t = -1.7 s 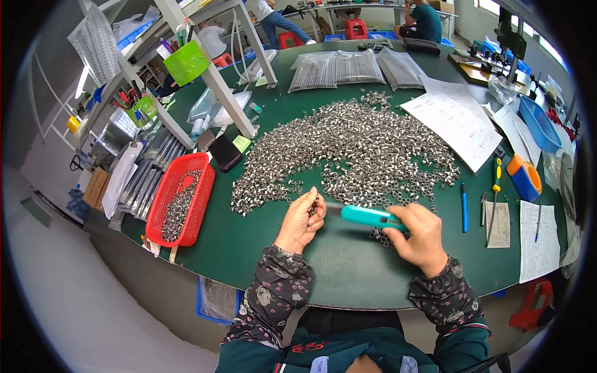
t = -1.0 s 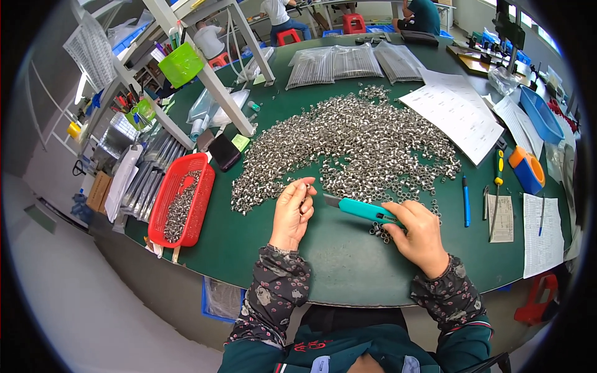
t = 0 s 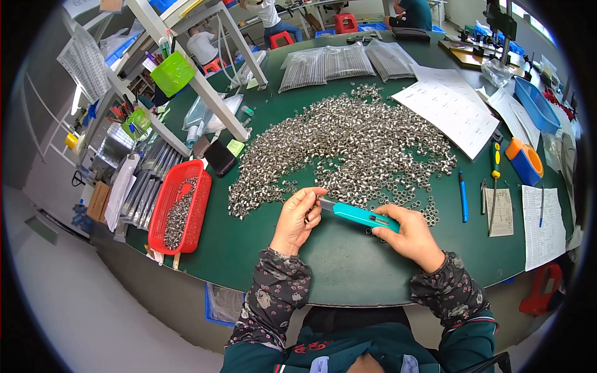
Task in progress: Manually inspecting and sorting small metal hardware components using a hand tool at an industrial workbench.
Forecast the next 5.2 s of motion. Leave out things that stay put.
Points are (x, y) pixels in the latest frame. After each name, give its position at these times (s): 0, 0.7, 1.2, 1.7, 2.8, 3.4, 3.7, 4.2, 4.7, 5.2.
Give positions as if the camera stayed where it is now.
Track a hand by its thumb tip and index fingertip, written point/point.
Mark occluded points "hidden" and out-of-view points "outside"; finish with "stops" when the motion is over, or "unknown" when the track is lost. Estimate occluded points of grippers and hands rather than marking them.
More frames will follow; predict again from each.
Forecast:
teal utility knife: (360, 215) (361, 213) (362, 212) (361, 216) (362, 209) (374, 189) (373, 191) (368, 201) (364, 209) (362, 213)
handful of small metal rings: (311, 208) (312, 201) (313, 201) (315, 200) (314, 206) (327, 206) (323, 205) (316, 205) stops
left hand: (311, 193)/(322, 192) (313, 194)/(316, 191) (311, 193)/(316, 192) (312, 195)/(316, 192) (308, 191)/(318, 199) (341, 205)/(342, 201) (349, 210)/(347, 203) (318, 195)/(321, 194) (312, 191)/(320, 187) (314, 192)/(320, 189)
right hand: (377, 233)/(378, 215) (377, 230)/(380, 211) (378, 226)/(379, 213) (375, 228)/(374, 219) (378, 225)/(380, 209) (387, 211)/(392, 194) (385, 212)/(391, 195) (382, 219)/(386, 203) (378, 225)/(381, 210) (377, 228)/(378, 214)

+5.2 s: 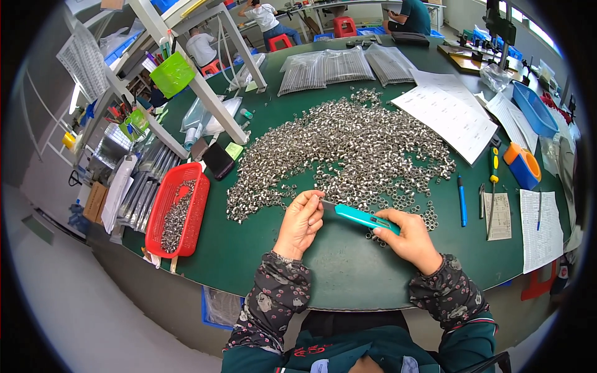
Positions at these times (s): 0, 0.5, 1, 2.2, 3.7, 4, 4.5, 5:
handful of small metal rings: (315, 205) (316, 207) (316, 209) (312, 210) (315, 210) (315, 211) (313, 216) (317, 221)
left hand: (314, 197)/(320, 194) (313, 196)/(318, 198) (312, 196)/(318, 202) (311, 197)/(317, 194) (310, 193)/(320, 206) (310, 192)/(319, 207) (315, 195)/(314, 216) (321, 202)/(314, 221)

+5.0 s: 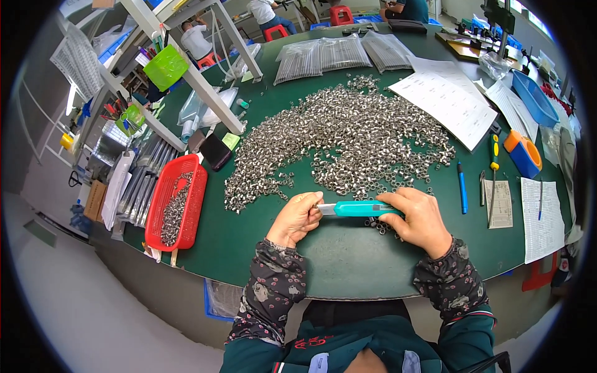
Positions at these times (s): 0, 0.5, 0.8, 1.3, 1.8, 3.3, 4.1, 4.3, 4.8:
handful of small metal rings: (315, 209) (317, 209) (312, 197) (310, 196) (314, 194) (292, 198) (298, 197) (299, 197) (303, 194)
left hand: (318, 190)/(312, 209) (324, 194)/(317, 213) (310, 184)/(316, 188) (310, 185)/(314, 183) (309, 186)/(316, 185) (287, 179)/(295, 177) (297, 182)/(304, 176) (296, 181)/(303, 176) (298, 181)/(306, 185)

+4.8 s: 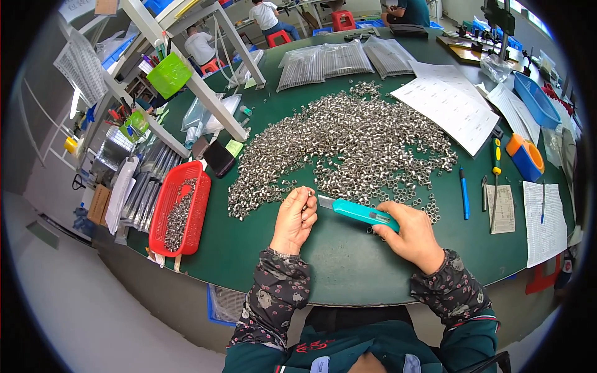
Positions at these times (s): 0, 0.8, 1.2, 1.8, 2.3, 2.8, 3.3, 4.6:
teal utility knife: (359, 213) (363, 210) (362, 211) (386, 177) (385, 174) (362, 207) (360, 211) hidden
left hand: (302, 188)/(310, 192) (308, 192)/(314, 187) (313, 194)/(319, 192) (304, 189)/(315, 196) (365, 232)/(361, 224) (308, 198)/(311, 194) (310, 196)/(318, 194) (308, 193)/(317, 188)
right hand: (377, 228)/(381, 211) (380, 225)/(385, 210) (377, 227)/(382, 212) (397, 201)/(401, 190) (395, 196)/(400, 185) (379, 221)/(380, 210) (377, 226)/(378, 213) unknown

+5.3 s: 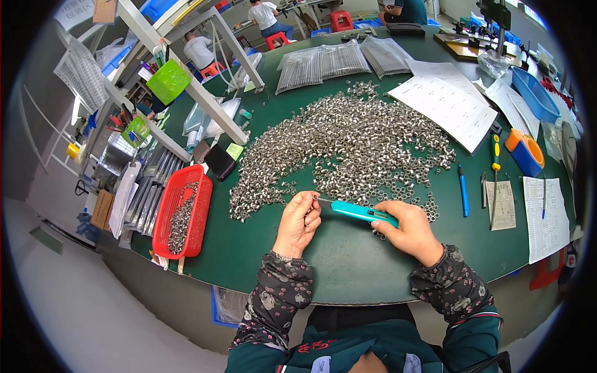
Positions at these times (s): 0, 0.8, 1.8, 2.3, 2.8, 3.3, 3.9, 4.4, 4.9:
teal utility knife: (358, 211) (362, 206) (366, 200) (362, 205) (361, 209) stops

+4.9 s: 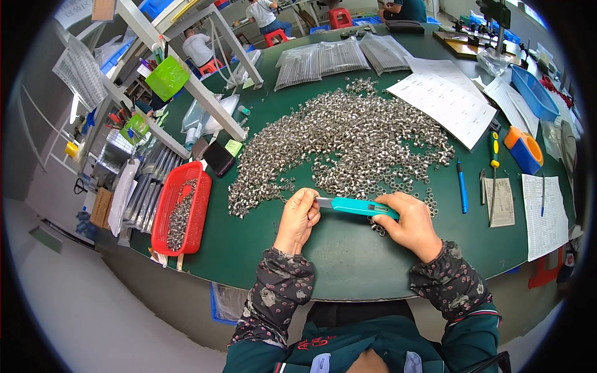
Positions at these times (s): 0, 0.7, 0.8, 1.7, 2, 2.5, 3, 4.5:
teal utility knife: (358, 206) (358, 206) (364, 196) (374, 180) (371, 181) (363, 196) (360, 205) (358, 205)
left hand: (308, 190)/(316, 197) (308, 190)/(314, 205) (308, 189)/(313, 206) (358, 213)/(356, 206) (357, 209)/(355, 206) (309, 189)/(314, 188) (309, 188)/(315, 186) (307, 186)/(318, 196)

